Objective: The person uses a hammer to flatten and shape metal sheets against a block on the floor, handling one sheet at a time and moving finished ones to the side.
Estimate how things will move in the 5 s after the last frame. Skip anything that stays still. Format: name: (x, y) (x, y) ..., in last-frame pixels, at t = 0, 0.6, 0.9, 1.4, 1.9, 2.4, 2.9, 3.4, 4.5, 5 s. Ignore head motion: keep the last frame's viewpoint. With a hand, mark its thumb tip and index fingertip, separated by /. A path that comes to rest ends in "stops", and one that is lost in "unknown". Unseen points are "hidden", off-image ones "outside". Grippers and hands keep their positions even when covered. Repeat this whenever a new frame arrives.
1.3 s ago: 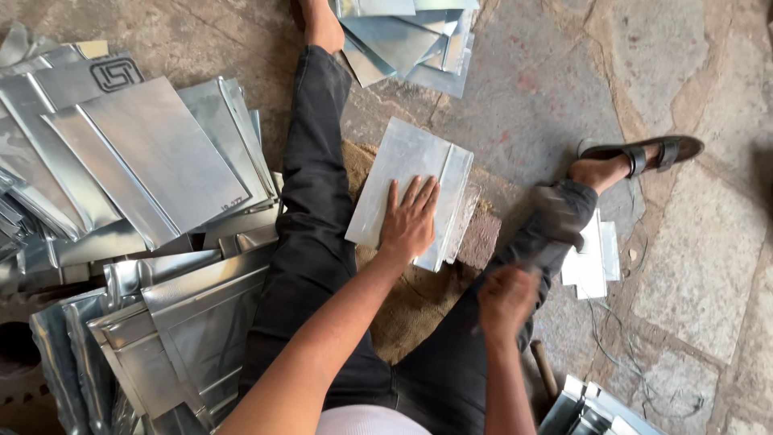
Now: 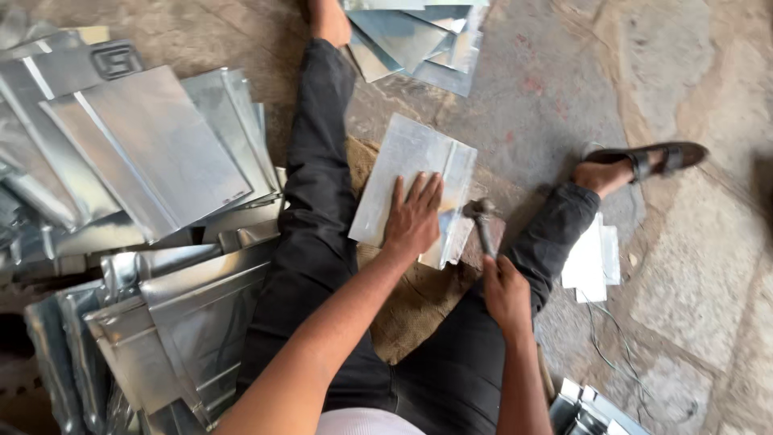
ball-peen hammer: (487, 242) (489, 237) (534, 253) (484, 244) (502, 268) (486, 269) (497, 301) (498, 310) (492, 293) outside
ridged rectangular metal sheet: (413, 190) (414, 173) (422, 166) (421, 159) (419, 160) (424, 160) (415, 181) (405, 231) (408, 206) (411, 201)
left hand: (436, 208)/(440, 175) (435, 195)/(441, 161) (441, 181)/(448, 146) (440, 176)/(448, 145) (440, 180)/(447, 150) (442, 181)/(446, 152) (436, 204)/(444, 173) (446, 275)/(435, 230) (436, 209)/(440, 177) (429, 194)/(444, 169)
right hand: (480, 257)/(482, 269) (488, 253)/(486, 260) (527, 262)/(507, 271) (481, 264)/(481, 278) (503, 295)/(484, 310) (487, 293)/(475, 307) (502, 309)/(478, 314) (493, 314)/(478, 319) (474, 324)/(466, 343) outside/(569, 382)

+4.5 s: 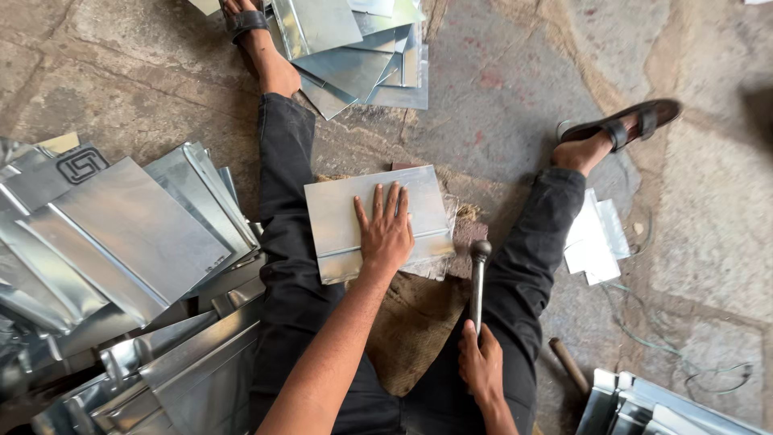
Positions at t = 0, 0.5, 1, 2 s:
ball-peen hammer: (477, 288) (656, 410) (681, 293) (472, 258)
left hand: (406, 220)/(402, 189) (397, 207)/(405, 180) stops
right hand: (466, 322)/(464, 342) (611, 408)/(558, 360) (650, 337)/(598, 325) (486, 293)/(480, 306)

